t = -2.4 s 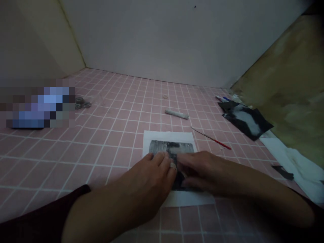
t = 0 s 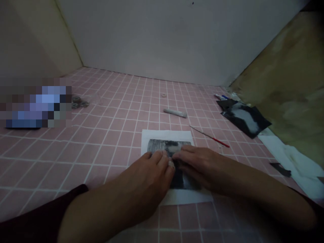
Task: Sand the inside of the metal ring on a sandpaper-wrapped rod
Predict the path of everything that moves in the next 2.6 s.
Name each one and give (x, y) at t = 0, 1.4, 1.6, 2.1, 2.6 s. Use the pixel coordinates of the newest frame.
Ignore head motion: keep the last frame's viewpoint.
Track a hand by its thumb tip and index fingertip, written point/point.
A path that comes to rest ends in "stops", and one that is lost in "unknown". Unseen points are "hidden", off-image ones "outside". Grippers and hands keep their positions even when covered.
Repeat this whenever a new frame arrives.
small metal ring: (174, 159) (176, 147) (176, 148) (178, 162) (175, 154)
right hand: (182, 163)/(175, 163) (183, 160)/(181, 159) (183, 161)/(181, 160) (184, 162)/(182, 163) (180, 159)/(177, 157)

